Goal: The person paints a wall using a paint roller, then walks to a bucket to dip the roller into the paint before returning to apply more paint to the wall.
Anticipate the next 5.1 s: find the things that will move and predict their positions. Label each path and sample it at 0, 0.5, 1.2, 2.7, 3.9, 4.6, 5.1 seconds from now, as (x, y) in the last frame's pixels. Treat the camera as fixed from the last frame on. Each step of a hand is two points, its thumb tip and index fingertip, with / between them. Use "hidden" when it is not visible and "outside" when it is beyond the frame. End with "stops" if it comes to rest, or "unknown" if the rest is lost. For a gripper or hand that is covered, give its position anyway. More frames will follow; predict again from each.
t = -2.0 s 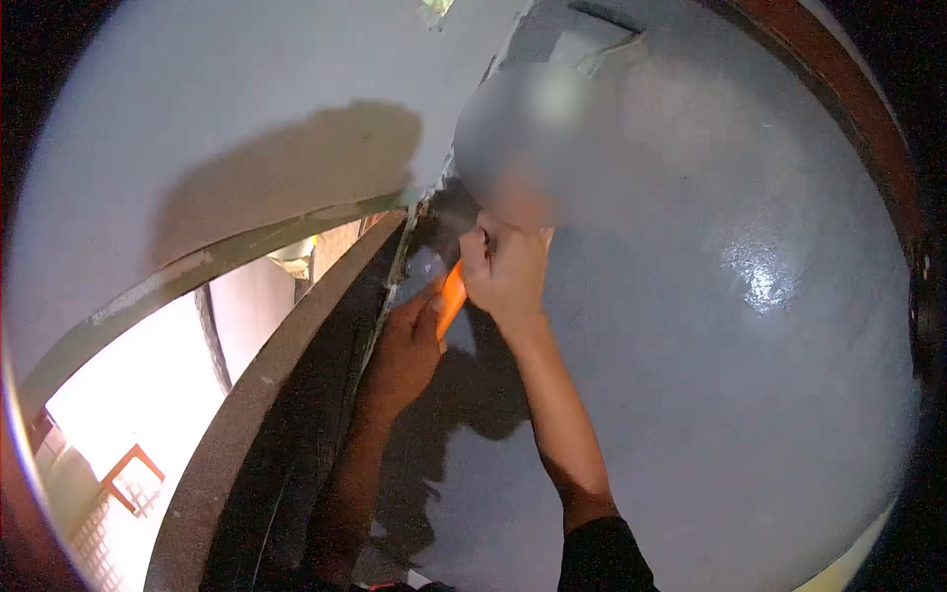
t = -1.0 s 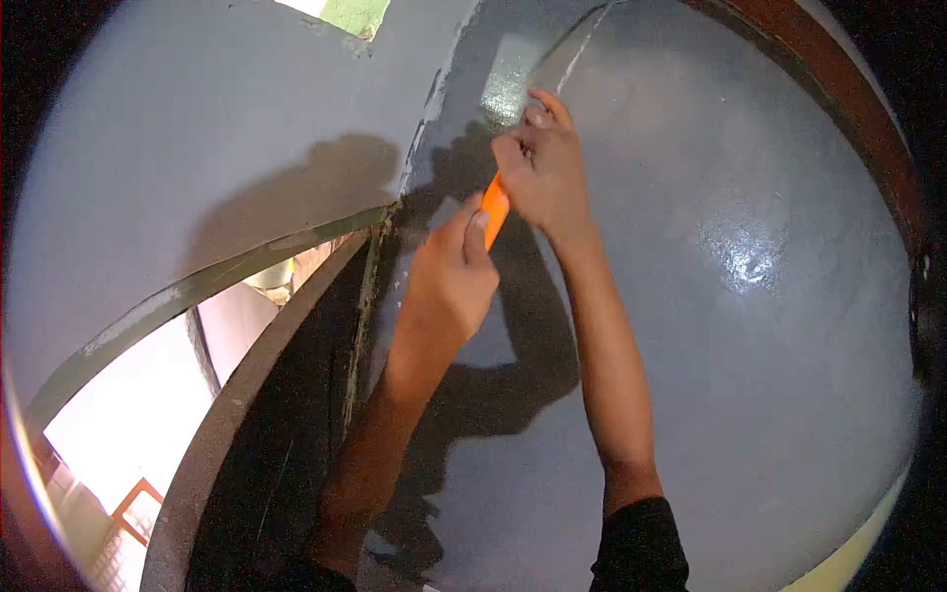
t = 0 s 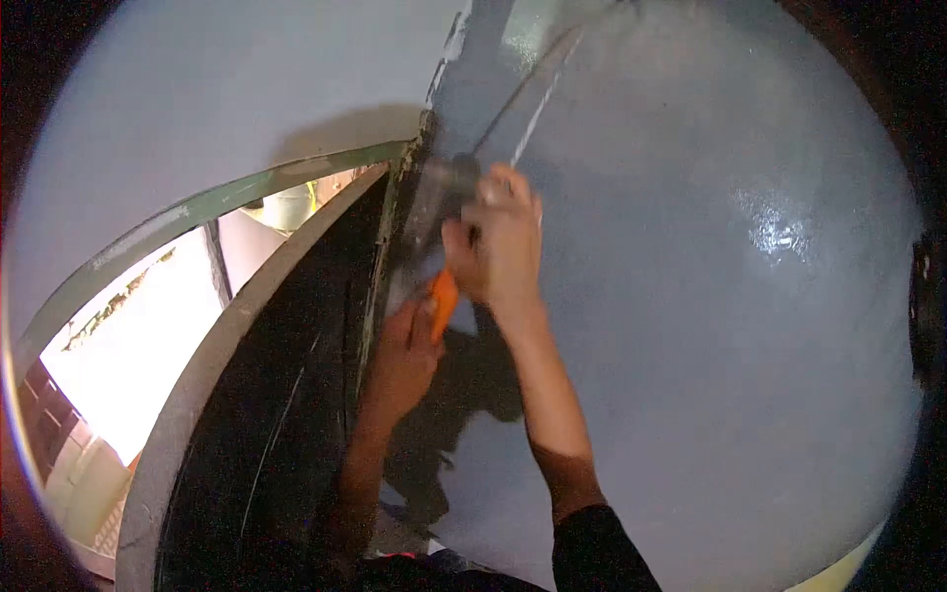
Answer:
long paint roller with orange handle: (516, 160) (510, 200) (498, 213) (477, 261) (472, 297) (458, 263) (432, 272)
left hand: (431, 311)/(431, 292) (424, 359)/(430, 342) (416, 370)/(421, 359) (413, 413)/(405, 393) (397, 457)/(396, 441) (380, 430)/(384, 415) (368, 442)/(371, 431)
right hand: (460, 226)/(473, 230) (444, 293)/(456, 289) (432, 316)/(440, 295) (417, 354)/(429, 346) (393, 415)/(400, 396) (370, 381)/(381, 363) (350, 386)/(359, 360)

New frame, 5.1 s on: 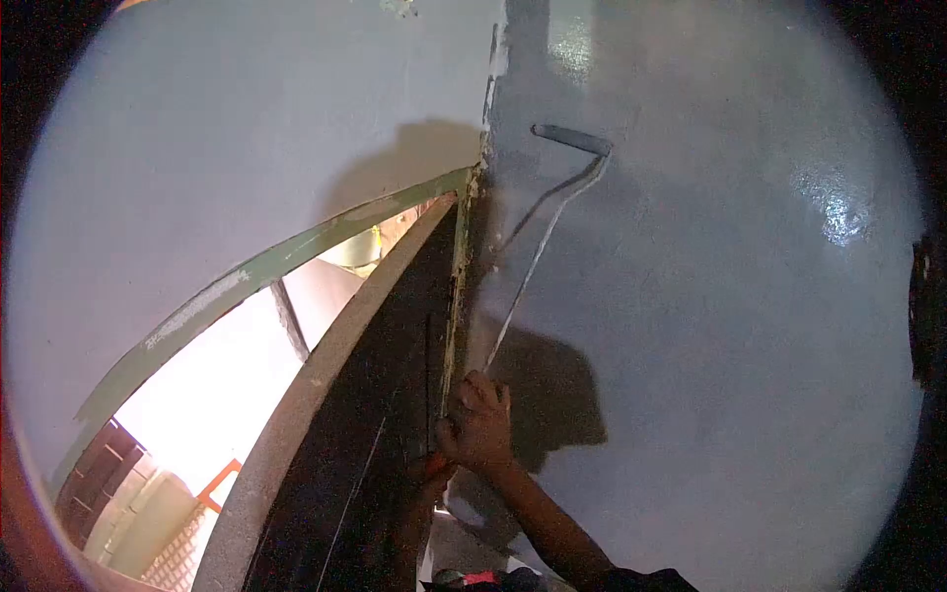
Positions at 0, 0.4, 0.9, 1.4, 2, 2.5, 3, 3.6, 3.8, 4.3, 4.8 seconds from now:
long paint roller with orange handle: (515, 303) (515, 318) (508, 330) (516, 311) (586, 323) (585, 317) (610, 152) (661, 68) (662, 13) outside outside
left hand: (459, 481)/(461, 469) (463, 489)/(464, 480) (456, 490)/(458, 485) (468, 486)/(466, 480) (520, 499)/(520, 476) (523, 493)/(516, 474) (558, 350)/(528, 296) (613, 274)/(628, 253) (625, 168)/(639, 162) (592, 100)/(611, 88) (598, 38)/(628, 36)
right hand: (440, 428)/(447, 401) (448, 441)/(458, 425) (445, 456)/(452, 430) (454, 453)/(463, 435) (516, 463)/(523, 446) (518, 460)/(533, 448) (550, 254)/(577, 250) (607, 123)/(624, 139) (607, 58)/(614, 78) outside/(584, 23) outside

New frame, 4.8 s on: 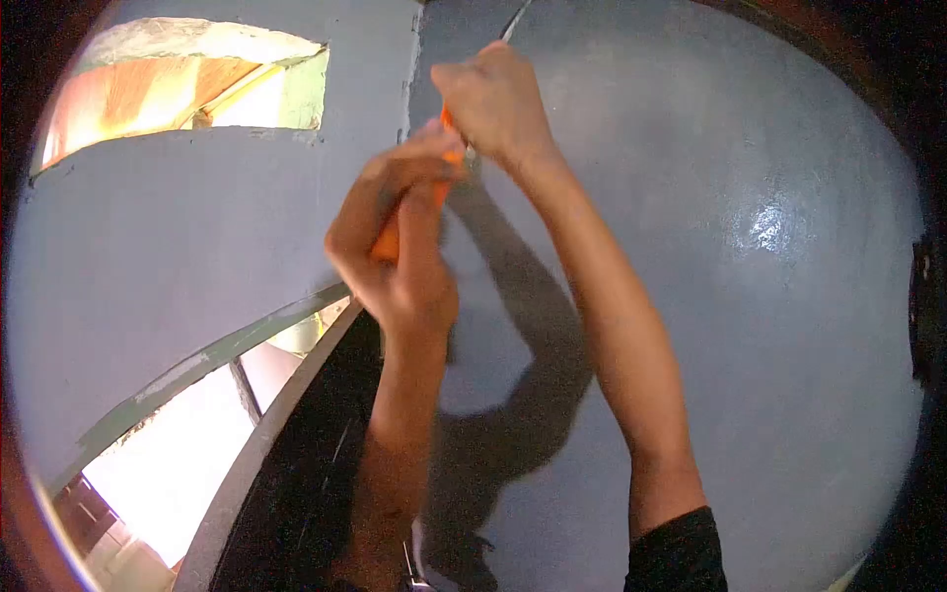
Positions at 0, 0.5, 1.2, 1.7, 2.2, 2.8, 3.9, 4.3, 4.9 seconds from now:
long paint roller with orange handle: (493, 52) (487, 45) (477, 41) (600, 73) (605, 86) (602, 91) (625, 164) (613, 287) (620, 268)
left hand: (420, 186)/(453, 171) (409, 160)/(446, 138) (375, 162)/(419, 157) (555, 258)/(586, 233) (564, 242)/(582, 230) (548, 245)/(554, 228) (577, 362)/(575, 327) (573, 506)/(573, 482) (586, 487)/(594, 459)
right hand: (441, 95)/(460, 108) (437, 89)/(447, 83) (413, 76)/(431, 88) (550, 106)/(568, 134) (538, 131)/(559, 150) (519, 119)/(534, 121) (552, 218)/(556, 218) (569, 369)/(583, 379) (565, 353)/(576, 358)

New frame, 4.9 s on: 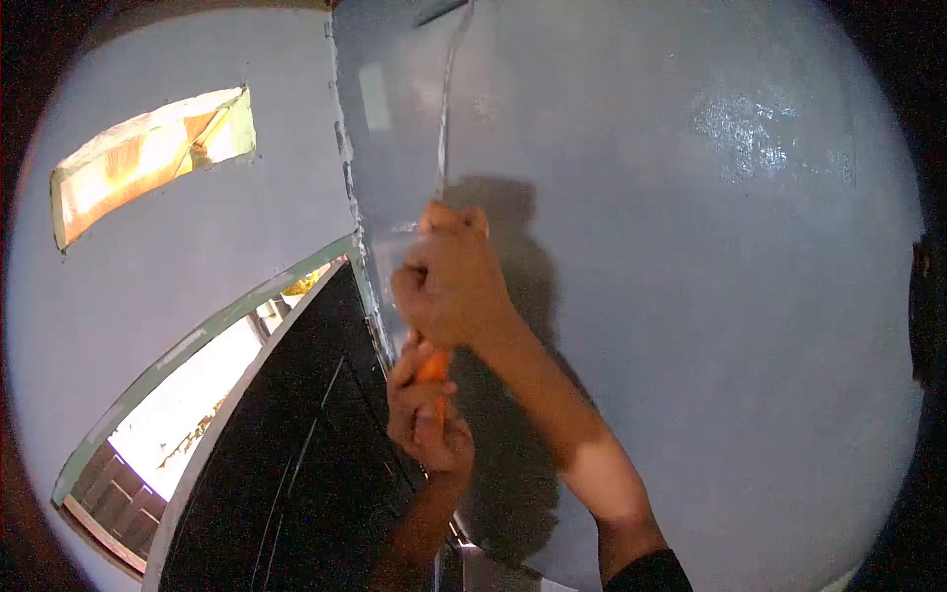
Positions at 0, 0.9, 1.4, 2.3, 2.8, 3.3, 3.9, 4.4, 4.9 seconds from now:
long paint roller with orange handle: (441, 189) (466, 256) (484, 244) (473, 205) (466, 197) (457, 188) (457, 167) (447, 194) (450, 232)
left hand: (423, 403)/(449, 379) (483, 454)/(491, 435) (478, 469)/(480, 468) (462, 413)/(461, 416) (470, 413)/(464, 417) (485, 408)/(479, 414) (515, 396)/(503, 400) (496, 425)/(488, 429) (464, 446)/(463, 451)
right hand: (410, 277)/(427, 282) (456, 354)/(453, 311) (451, 359)/(449, 333) (442, 306)/(435, 272) (442, 305)/(437, 269) (444, 287)/(437, 248) (465, 261)/(454, 238) (446, 291)/(439, 250) (433, 327)/(424, 304)

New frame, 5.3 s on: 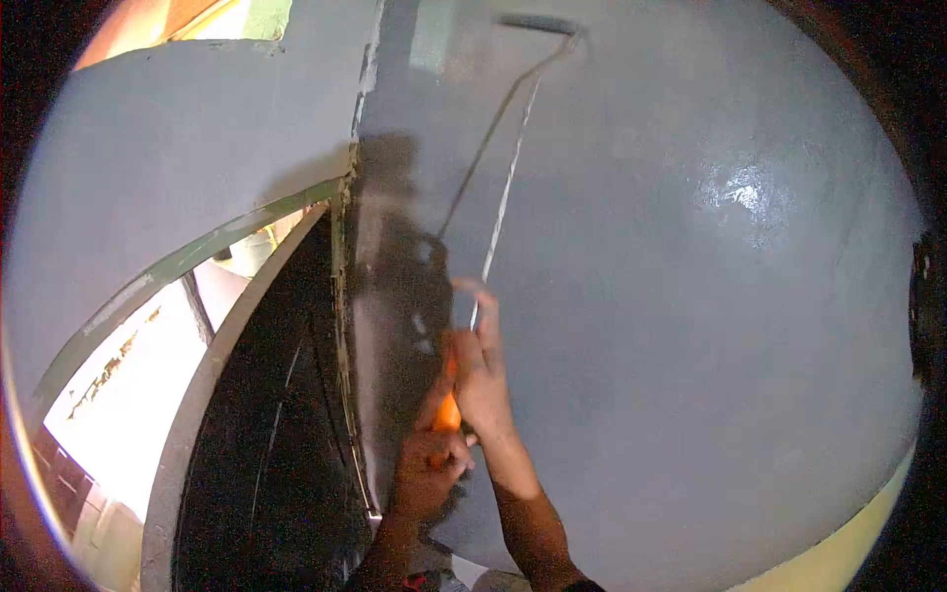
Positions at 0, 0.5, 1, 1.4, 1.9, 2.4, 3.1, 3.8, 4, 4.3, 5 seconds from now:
long paint roller with orange handle: (497, 229) (477, 247) (516, 232) (537, 275) (535, 293) (542, 316) (588, 325) (579, 294) (569, 303) (565, 328) (601, 268)
left hand: (465, 458)/(469, 457) (431, 459)/(435, 414) (454, 458)/(463, 456) (512, 496)/(505, 498) (514, 502)/(513, 505) (532, 507)/(528, 513) (546, 526)/(546, 526) (538, 501)/(537, 475) (532, 505)/(537, 480) (524, 518)/(529, 493) (541, 466)/(548, 442)
right hand: (459, 333)/(460, 285) (440, 354)/(439, 309) (468, 343)/(465, 296) (510, 389)/(504, 344) (522, 413)/(513, 369) (539, 436)/(531, 398) (579, 445)/(577, 407) (566, 417)/(564, 373) (549, 426)/(549, 385) (545, 459)/(548, 416) (579, 375)/(584, 332)

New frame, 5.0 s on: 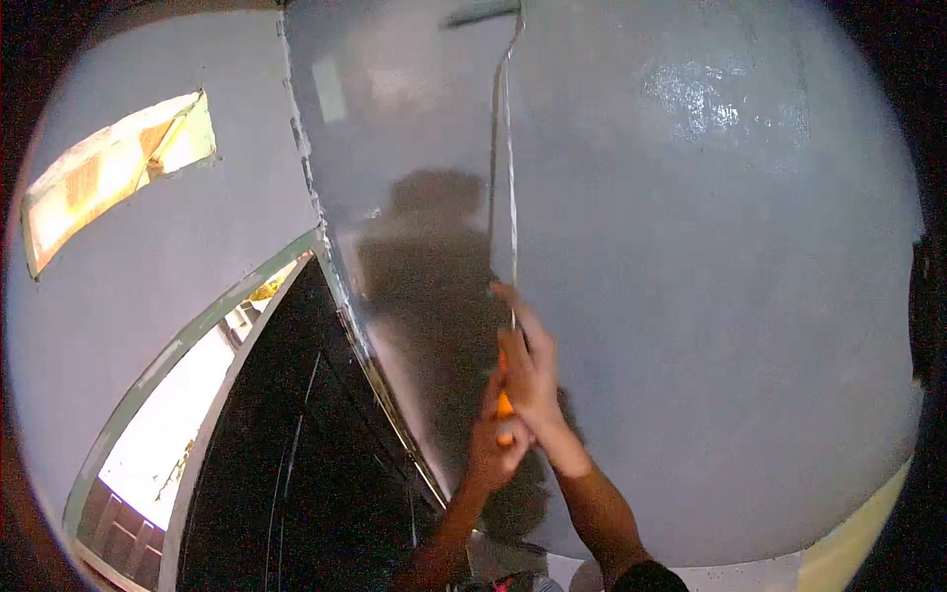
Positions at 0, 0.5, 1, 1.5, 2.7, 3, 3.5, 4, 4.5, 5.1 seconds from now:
long paint roller with orange handle: (513, 222) (563, 240) (568, 242) (552, 190) (505, 52) outside outside (541, 59) (536, 69) (602, 54)
left hand: (528, 432)/(527, 407) (557, 457)/(562, 450) (577, 461)/(570, 469) (567, 414)/(566, 416) (543, 292)/(537, 301) (539, 217)/(528, 223) (570, 208)/(568, 214) (588, 307)/(579, 313) (560, 335)/(541, 348) (637, 283)/(633, 295)
right hand: (511, 329)/(502, 287) (554, 363)/(544, 324) (556, 365)/(553, 318) (546, 290)/(542, 234) (504, 125)/(503, 81) (495, 59)/(489, 18) (516, 54)/(513, 18) (547, 142)/(536, 93) (517, 158)/(519, 103) (595, 123)/(589, 84)

